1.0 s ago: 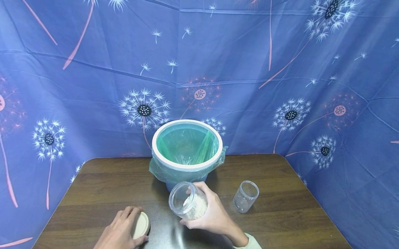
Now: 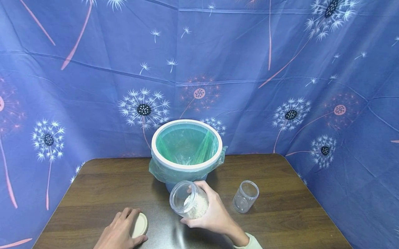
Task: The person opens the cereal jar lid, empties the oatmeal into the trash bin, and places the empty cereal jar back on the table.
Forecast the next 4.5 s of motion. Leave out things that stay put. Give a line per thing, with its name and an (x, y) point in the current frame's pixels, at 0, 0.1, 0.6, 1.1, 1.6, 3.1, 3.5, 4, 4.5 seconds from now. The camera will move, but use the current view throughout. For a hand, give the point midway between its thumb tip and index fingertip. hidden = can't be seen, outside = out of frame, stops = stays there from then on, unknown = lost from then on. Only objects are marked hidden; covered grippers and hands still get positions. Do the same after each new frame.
clear plastic oatmeal jar: (190, 201) (190, 200) (196, 196) (202, 194) (199, 198) (218, 173) (224, 162) (225, 158) (225, 154)
left hand: (147, 228) (147, 228) (150, 210) (150, 163) (161, 147) stops
right hand: (189, 205) (189, 205) (195, 202) (201, 199) (198, 203) (217, 176) (224, 165) (226, 159) (226, 156)

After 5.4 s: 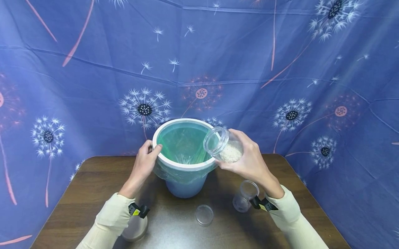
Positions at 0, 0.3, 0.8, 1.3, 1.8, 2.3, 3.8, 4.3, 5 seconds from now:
clear plastic oatmeal jar: (223, 146) (223, 143) (222, 139) (218, 138) (215, 138) (214, 138) (211, 139) (209, 140) (207, 141)
right hand: (227, 147) (226, 144) (225, 140) (222, 138) (220, 138) (219, 138) (215, 139) (214, 140) (212, 141)

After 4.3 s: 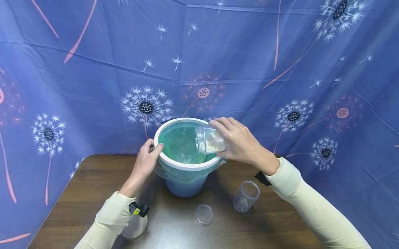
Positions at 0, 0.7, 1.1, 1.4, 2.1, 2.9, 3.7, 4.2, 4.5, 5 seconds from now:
clear plastic oatmeal jar: (211, 140) (209, 141) (208, 141) (207, 142) (206, 142) (205, 142) stops

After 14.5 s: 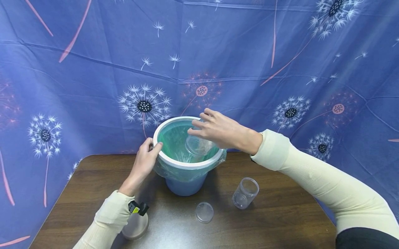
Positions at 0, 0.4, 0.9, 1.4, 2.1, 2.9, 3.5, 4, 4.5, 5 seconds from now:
clear plastic oatmeal jar: (199, 142) (199, 142) (199, 142) (199, 142) (200, 142) (201, 138) (205, 137) (207, 134) (202, 134) (202, 138)

